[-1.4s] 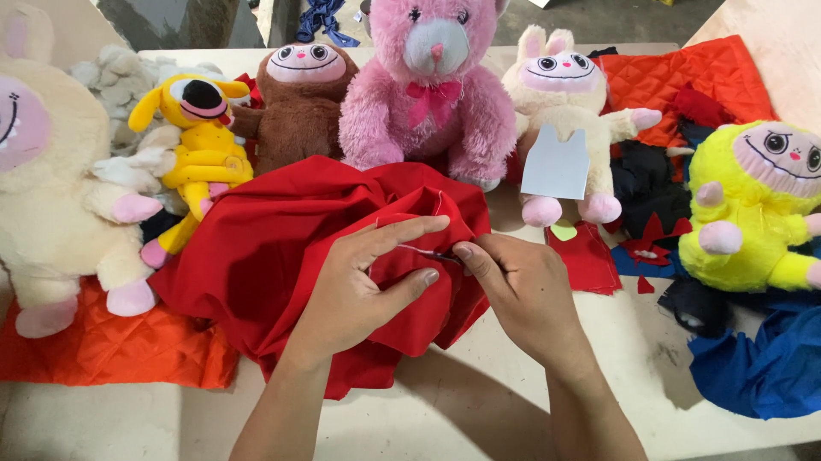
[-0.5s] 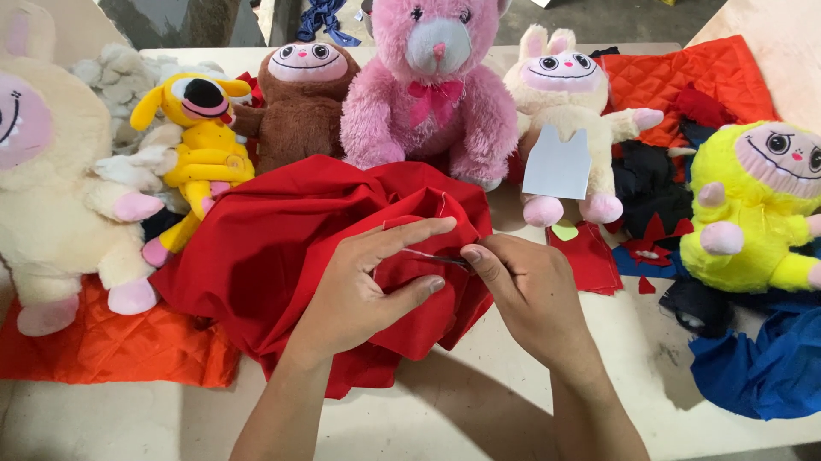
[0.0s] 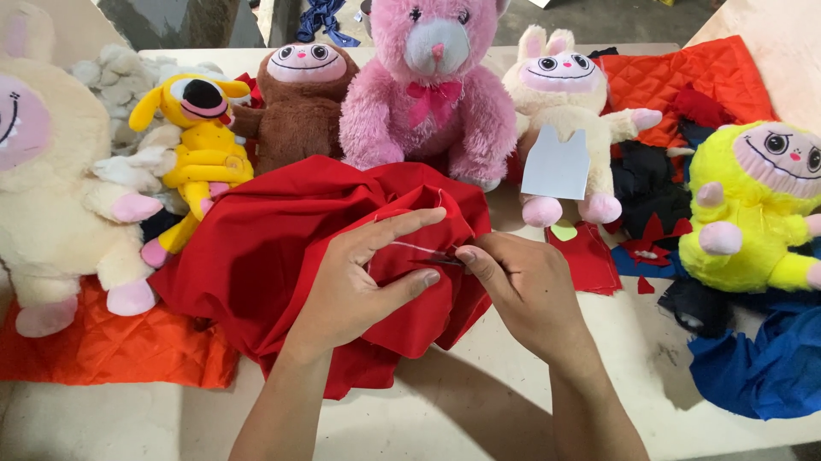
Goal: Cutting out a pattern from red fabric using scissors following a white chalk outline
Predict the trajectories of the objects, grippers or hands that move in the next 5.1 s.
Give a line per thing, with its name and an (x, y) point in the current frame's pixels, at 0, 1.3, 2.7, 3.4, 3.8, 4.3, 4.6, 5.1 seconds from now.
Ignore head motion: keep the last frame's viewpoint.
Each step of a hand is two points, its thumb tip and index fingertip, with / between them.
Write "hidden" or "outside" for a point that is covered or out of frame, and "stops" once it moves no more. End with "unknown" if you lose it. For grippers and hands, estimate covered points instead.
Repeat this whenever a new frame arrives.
black thread snips: (452, 259) (452, 258) (449, 262) (448, 265) (443, 265) (440, 263) (438, 265) (435, 268)
left hand: (438, 274)/(441, 214) (437, 275)/(442, 217) (450, 289)/(464, 223) (457, 296)/(467, 218) (459, 301)/(460, 204) (433, 281)/(461, 215) (435, 288)/(463, 217) (443, 294)/(465, 218)
right hand: (464, 247)/(471, 280) (462, 241)/(478, 283) (456, 246)/(484, 287) (455, 250)/(486, 289) (450, 252)/(487, 293) (449, 249)/(495, 287) (446, 251)/(489, 291) (441, 256)/(484, 294)

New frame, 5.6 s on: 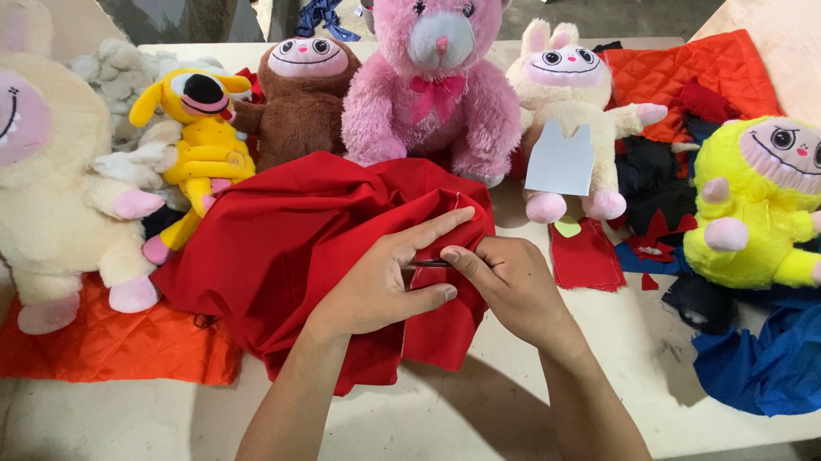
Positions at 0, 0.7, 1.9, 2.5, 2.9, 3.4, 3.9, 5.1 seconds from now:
black thread snips: (440, 264) (529, 212) (500, 234) (539, 209) (553, 204) (542, 228) (541, 199) (627, 228)
red vest-shaped fabric cutout: hidden (463, 261) (454, 276) (472, 257) (480, 245) (467, 247) (467, 228) (598, 253)
left hand: (453, 290)/(470, 214) (438, 249)/(440, 189) (447, 233)/(452, 238) (430, 231)/(415, 270) (440, 246)/(445, 260) (413, 233)/(439, 241) (445, 238)/(446, 261) (433, 254)/(451, 252)
right hand: (447, 248)/(494, 282) (500, 232)/(501, 231) (484, 261)/(481, 254) (507, 227)/(507, 219) (519, 221)/(518, 211) (510, 237)/(508, 240) (505, 210)/(503, 207) (609, 247)/(642, 262)

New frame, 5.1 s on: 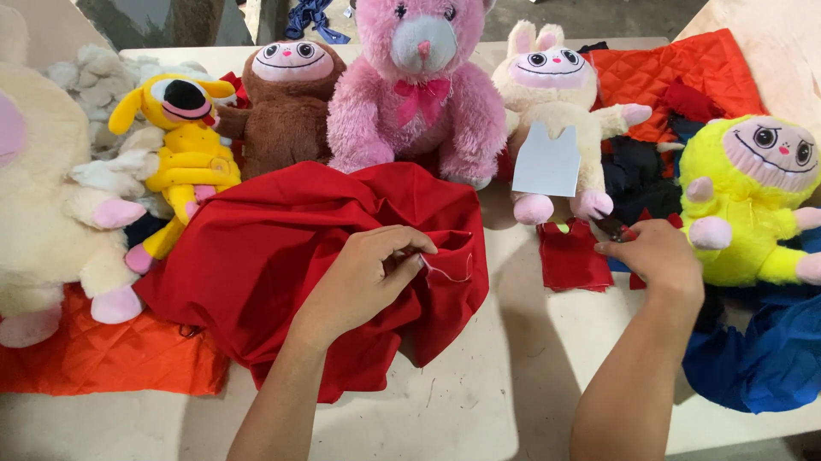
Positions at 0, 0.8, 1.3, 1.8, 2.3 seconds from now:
large red fabric: (301, 259) (337, 271) (335, 267) (252, 261) (326, 255)
black thread snips: (612, 228) (507, 222) (534, 205) (412, 297) (714, 232)
left hand: (416, 259)/(434, 257) (308, 201)/(305, 199) (330, 202)/(326, 193) (335, 237)/(342, 222) (418, 272)/(440, 227)
right hand: (595, 247)/(627, 262) (475, 232)/(475, 211) (497, 203)/(514, 197) (419, 280)/(388, 257) (666, 194)/(654, 188)

